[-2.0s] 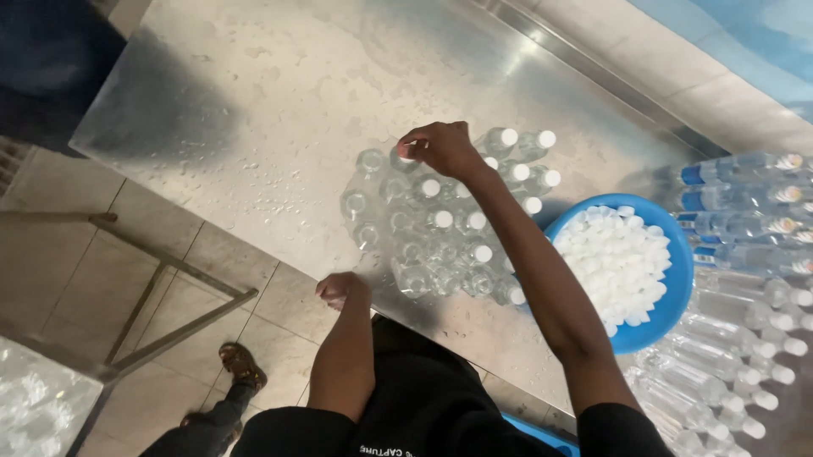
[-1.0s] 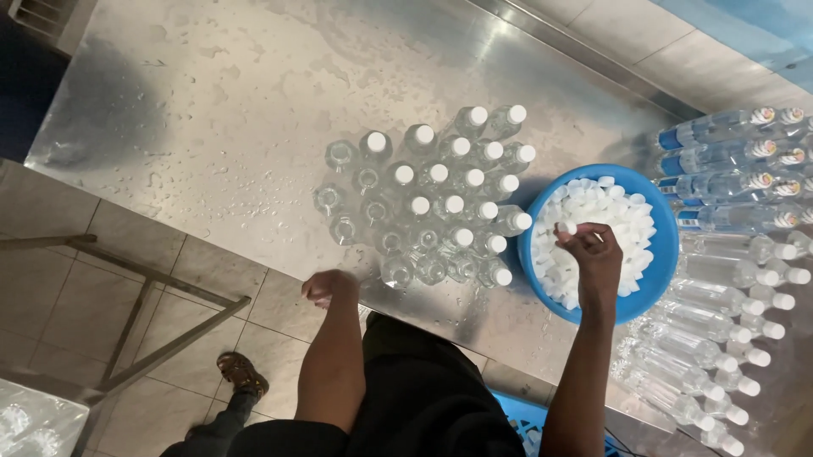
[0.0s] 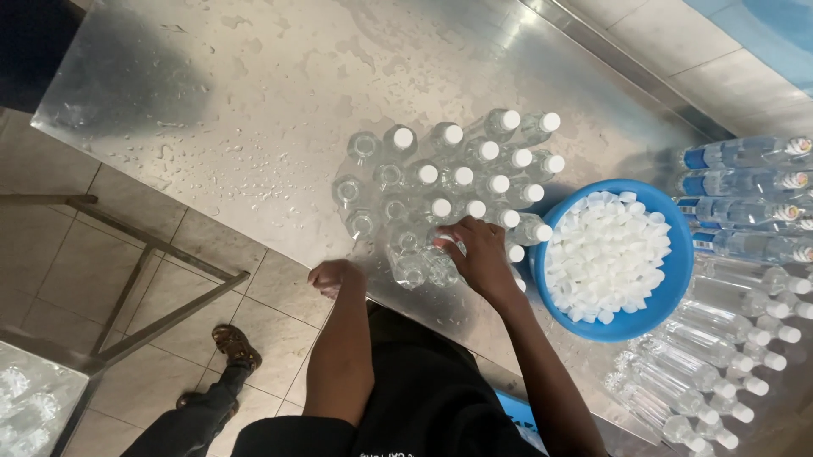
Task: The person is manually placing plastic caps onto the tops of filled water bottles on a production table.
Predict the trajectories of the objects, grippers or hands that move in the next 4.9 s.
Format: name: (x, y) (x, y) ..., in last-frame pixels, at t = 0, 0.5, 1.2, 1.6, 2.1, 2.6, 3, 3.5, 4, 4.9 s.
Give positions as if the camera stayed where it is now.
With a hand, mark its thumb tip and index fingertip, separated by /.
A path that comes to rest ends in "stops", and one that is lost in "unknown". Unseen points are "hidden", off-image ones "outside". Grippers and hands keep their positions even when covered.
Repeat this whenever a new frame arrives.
white bottle cap: hidden hidden hidden (589, 292) (484, 280) stops
white bottle cap: hidden hidden hidden hidden hidden hidden hidden (576, 291) (614, 314) (451, 276)
right hand: (442, 244)/(436, 233) (444, 239)/(442, 231) (564, 291)/(572, 287) (551, 296)/(560, 288) (481, 281)/(491, 269) (481, 273)/(482, 267) (521, 296)/(523, 287) (543, 304)/(548, 291) (560, 315)/(566, 297) (443, 286)/(445, 268)

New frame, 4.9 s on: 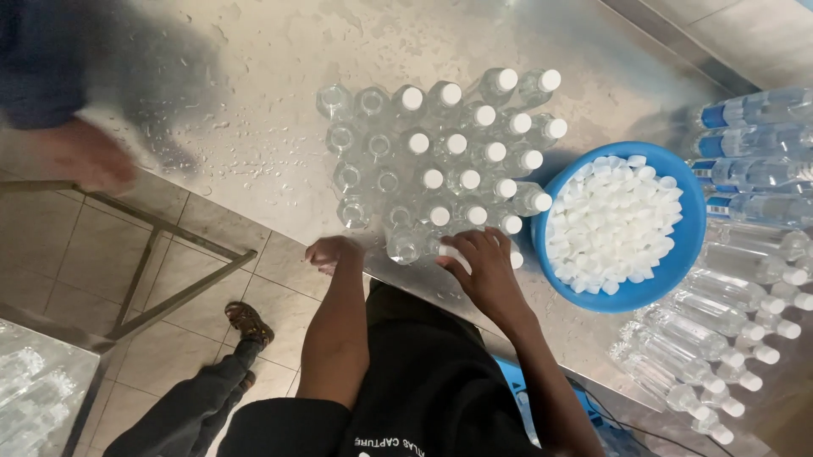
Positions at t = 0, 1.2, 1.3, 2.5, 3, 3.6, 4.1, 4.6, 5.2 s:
white bottle cap: hidden hidden hidden hidden hidden hidden hidden (552, 226) (396, 223)
right hand: (439, 262)/(441, 243) (444, 260)/(452, 244) (448, 267)/(458, 247) (408, 256)/(406, 247) (405, 255)/(399, 244) (418, 271)/(415, 247) (531, 253)/(529, 238) (507, 252)/(505, 239) (394, 219)/(389, 211)

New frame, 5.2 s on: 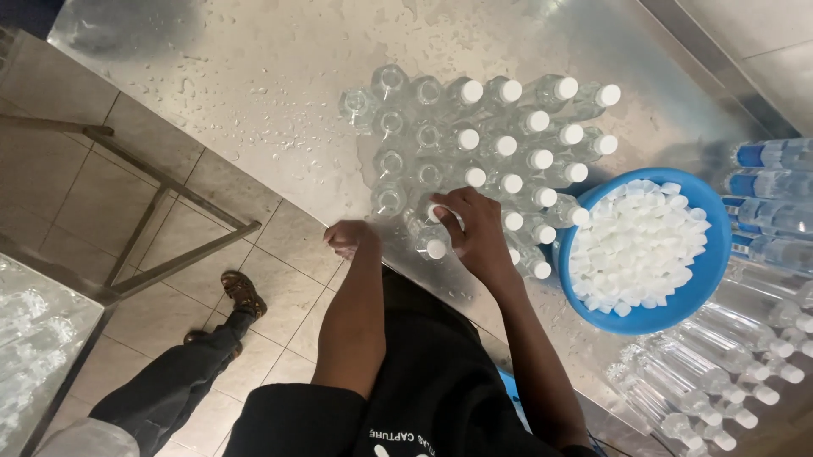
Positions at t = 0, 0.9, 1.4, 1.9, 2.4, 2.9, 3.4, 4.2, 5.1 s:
white bottle cap: hidden hidden hidden (635, 219) (434, 172) (435, 172) (430, 172) (435, 170) (438, 169)
right hand: (435, 208)/(429, 199) (429, 215)/(431, 196) (609, 266)/(614, 252) (621, 226)/(639, 206) (427, 178)/(434, 161) (427, 177)/(437, 163) (422, 179)/(426, 158) (429, 170)/(427, 166) (607, 210)/(618, 203)

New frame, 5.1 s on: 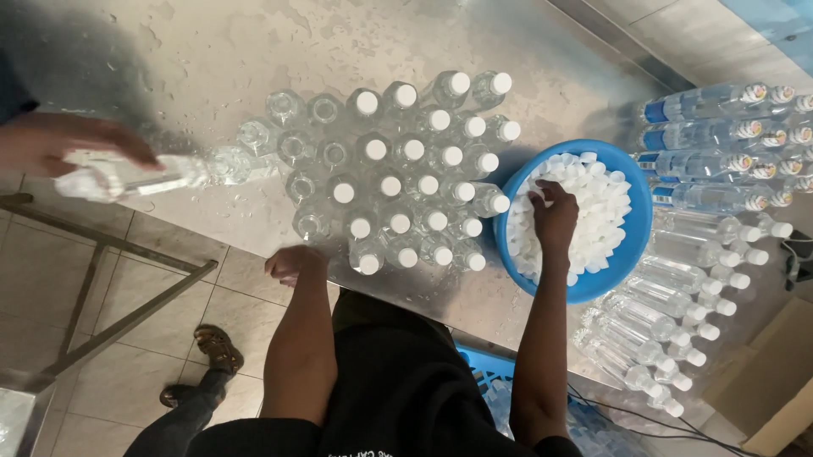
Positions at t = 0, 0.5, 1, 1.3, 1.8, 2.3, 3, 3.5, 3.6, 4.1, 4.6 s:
white bottle cap: hidden (427, 185) (332, 150) (336, 146) (340, 143) (333, 145) stops
white bottle cap: hidden hidden hidden hidden hidden hidden (467, 138) (319, 100) stops
left hand: (276, 265)/(283, 269) (268, 268)/(283, 266) (266, 268)/(287, 261) (266, 267)/(286, 262) (269, 267)/(286, 261) (282, 257)/(286, 264) (268, 268)/(288, 259) (265, 266)/(292, 247) (264, 266)/(292, 247) (265, 266)/(292, 249) (275, 258)/(284, 263)
right hand: (530, 191)/(539, 181) (426, 183)/(424, 168) (320, 147)/(316, 140) (321, 149)/(319, 143) (324, 149)/(323, 129) (547, 196)/(548, 183) (462, 151)/(466, 130) (314, 96)/(301, 91) (309, 95)/(305, 93) (310, 94)/(310, 93) (525, 202)/(528, 183)

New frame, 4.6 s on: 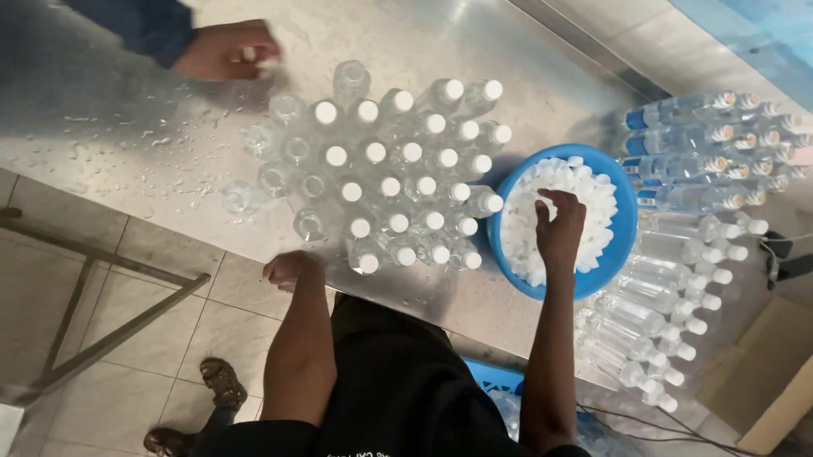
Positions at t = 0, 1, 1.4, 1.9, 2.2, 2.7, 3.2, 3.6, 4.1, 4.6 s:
white bottle cap: hidden (382, 69) (344, 60) (336, 61) (341, 61) (345, 71) stops
white bottle cap: hidden hidden hidden hidden hidden hidden hidden (554, 195) (311, 219) (308, 223)
left hand: (274, 268)/(282, 272) (260, 276)/(284, 262) (260, 276)/(288, 257) (259, 277)/(285, 259) (261, 275)/(287, 257) (264, 273)/(286, 261) (278, 270)/(276, 279) (285, 264)/(274, 275) (224, 246)/(241, 247) (193, 244)/(220, 243)
right hand: (520, 205)/(523, 188) (382, 83)/(383, 45) (325, 72)/(346, 53) (323, 60)/(325, 58) (332, 60)/(328, 58) (350, 57)/(353, 33) (541, 181)/(553, 170) (539, 203)/(558, 190) (292, 230)/(307, 209) (286, 225)/(296, 216)

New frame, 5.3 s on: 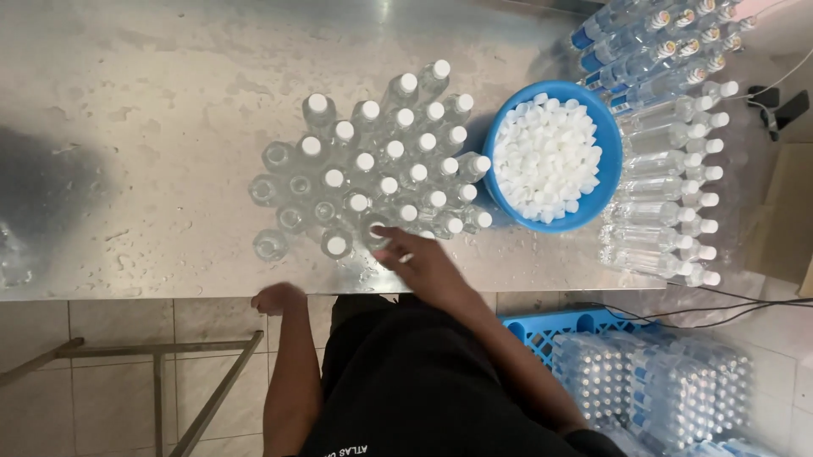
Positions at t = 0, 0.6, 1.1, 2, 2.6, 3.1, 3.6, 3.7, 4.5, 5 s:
white bottle cap: hidden hidden (553, 178) (327, 196) (329, 203) stops
white bottle cap: hidden hidden hidden hidden hidden hidden (525, 124) (456, 99) (315, 58) (328, 56)
left hand: (261, 296)/(261, 301) (257, 303)/(265, 303) (261, 300)/(259, 304) (248, 302)/(265, 295) (263, 290)/(265, 297) (251, 304)/(267, 299) (265, 294)/(261, 303) (264, 291)/(261, 300) (266, 284)/(255, 295) (274, 284)/(251, 299)
right hand: (383, 250)/(382, 222) (533, 198)/(541, 189) (562, 171)/(553, 167) (311, 207)/(311, 193) (319, 209)/(316, 193) (542, 166)/(531, 152) (510, 135)/(524, 114) (452, 112)/(459, 84) (306, 52)/(312, 60) (323, 53)/(324, 55)

